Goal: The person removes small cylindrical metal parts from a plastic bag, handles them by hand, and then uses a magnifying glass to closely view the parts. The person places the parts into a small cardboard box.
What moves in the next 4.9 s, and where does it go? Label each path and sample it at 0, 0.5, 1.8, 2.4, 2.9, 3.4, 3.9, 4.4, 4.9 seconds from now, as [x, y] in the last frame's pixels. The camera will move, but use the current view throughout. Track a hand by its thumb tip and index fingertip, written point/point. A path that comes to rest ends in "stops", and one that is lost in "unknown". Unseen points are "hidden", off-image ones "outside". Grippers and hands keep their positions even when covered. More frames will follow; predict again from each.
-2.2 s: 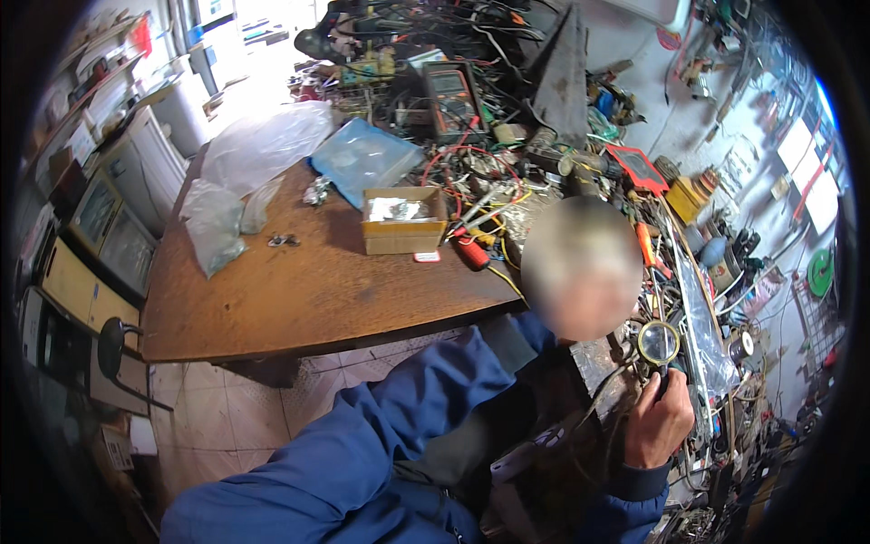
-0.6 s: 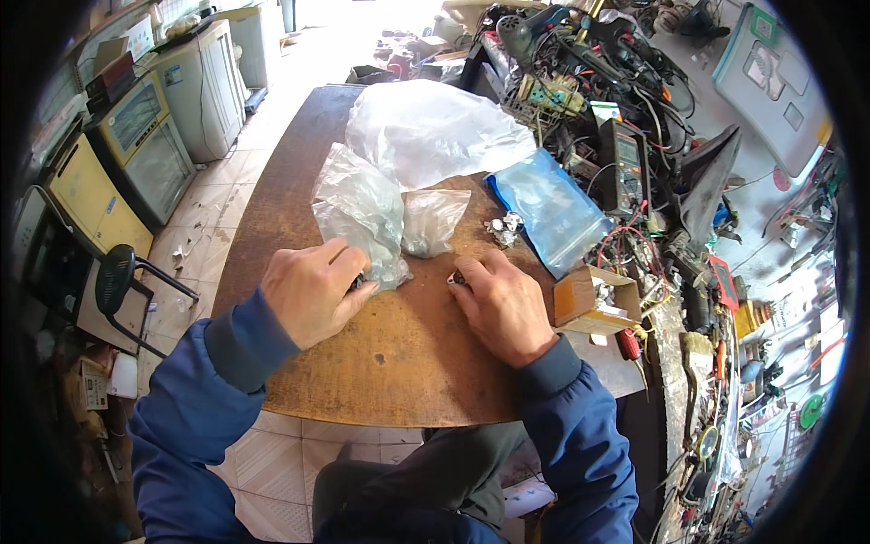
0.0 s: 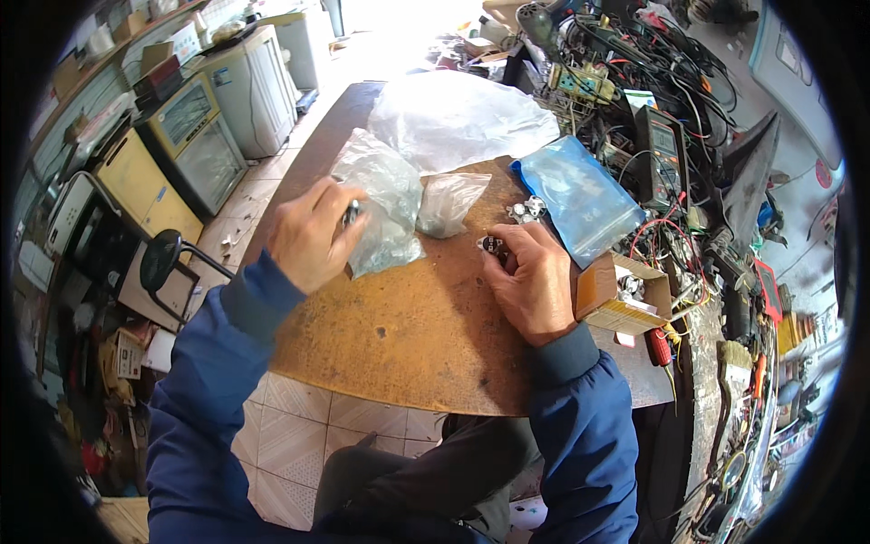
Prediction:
blue plastic bag: [579, 197] [579, 197] [633, 154] [481, 248] [543, 270] [535, 242] [526, 234] [417, 254] [393, 492]
small cardboard box: [624, 294] [624, 294] [624, 294] [624, 294] [624, 294] [624, 294] [624, 294] [624, 294] [601, 295]
small cylindrical metal part: [351, 214] [335, 185] hidden hidden hidden hidden hidden [494, 292] [494, 292]
left hand: [361, 215]/[359, 196] [341, 179]/[341, 169] [347, 210]/[361, 201] [380, 235]/[390, 226] [448, 255]/[447, 231] [518, 355]/[529, 316] [525, 316]/[525, 309] [329, 321]/[357, 310] [318, 502]/[354, 505]
right hand: [489, 254]/[493, 233] [481, 255]/[494, 235] [700, 148]/[702, 129] [487, 352]/[515, 304] [564, 331]/[573, 306] [531, 335]/[548, 288] [537, 320]/[539, 278] [592, 325]/[643, 240] [615, 319]/[625, 269]

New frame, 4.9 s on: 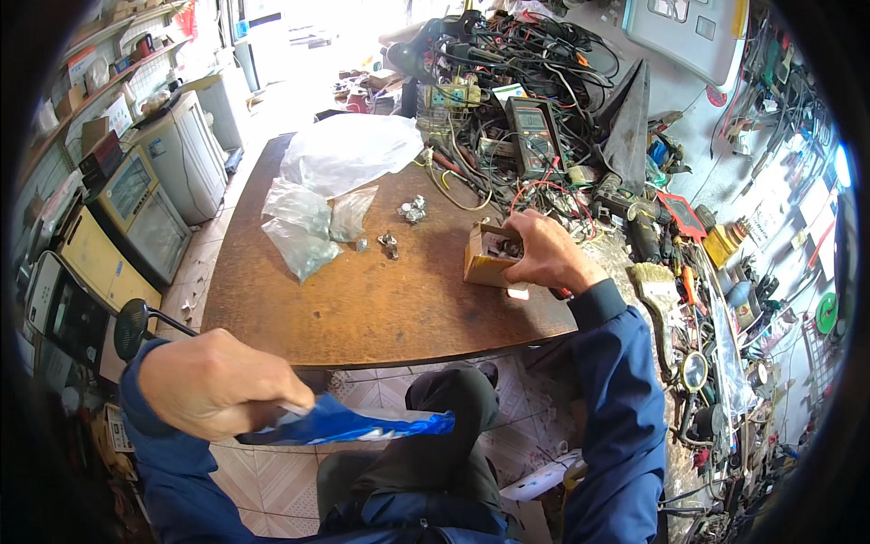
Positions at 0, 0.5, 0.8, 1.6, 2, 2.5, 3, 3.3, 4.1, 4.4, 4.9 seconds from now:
blue plastic bag: [347, 424] [348, 267] [333, 253] [347, 243] stops
small cardboard box: [492, 254] [500, 258] [499, 258] [508, 258] [506, 256] [495, 259] [468, 293] [458, 302] [458, 304] [451, 302] [446, 305]
left hand: [282, 413]/[304, 404] [311, 238]/[322, 227] [275, 217]/[279, 223] [490, 296]/[494, 265] [489, 287]/[490, 253] [464, 286]/[480, 213] [437, 325]/[436, 242] [427, 336]/[419, 274] [433, 338]/[438, 281] [436, 339]/[451, 291] [439, 342]/[427, 282]
right hand: [510, 270]/[509, 229] [513, 279]/[542, 220] [508, 281]/[537, 241] [511, 288]/[532, 248] [510, 288]/[531, 248] [501, 295]/[544, 234] [477, 328]/[510, 267] [472, 336]/[493, 288] [466, 339]/[480, 289] [449, 341]/[458, 282] [440, 341]/[447, 287]

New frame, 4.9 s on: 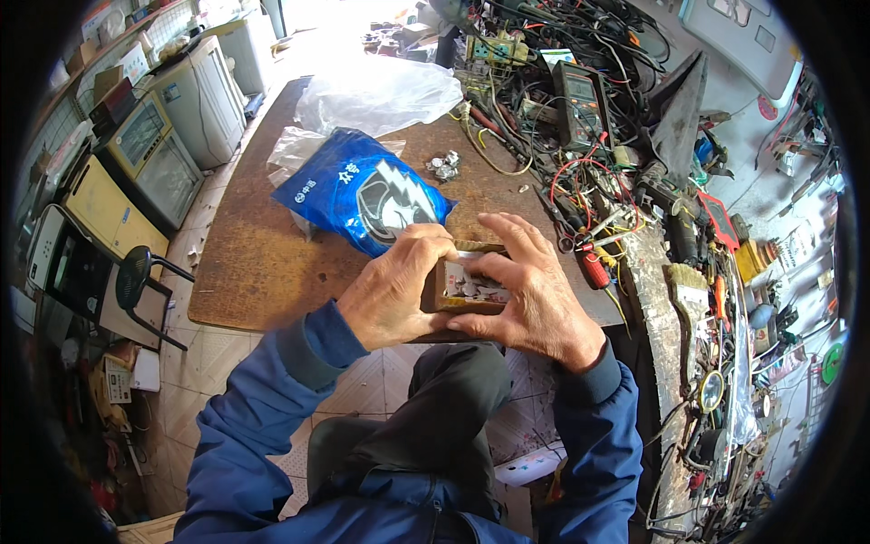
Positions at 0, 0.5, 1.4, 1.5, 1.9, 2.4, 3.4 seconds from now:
left hand: [457, 321]/[454, 252] [462, 322]/[454, 250] [452, 317]/[452, 251] [451, 318]/[453, 250] [448, 319]/[454, 252] [454, 324]/[459, 250] [454, 305]/[451, 275]
right hand: [460, 323]/[475, 260] [467, 326]/[476, 265] [478, 317]/[483, 266] [488, 322]/[494, 272] [504, 326]/[512, 276] [478, 350]/[477, 297] [510, 301]/[516, 285]

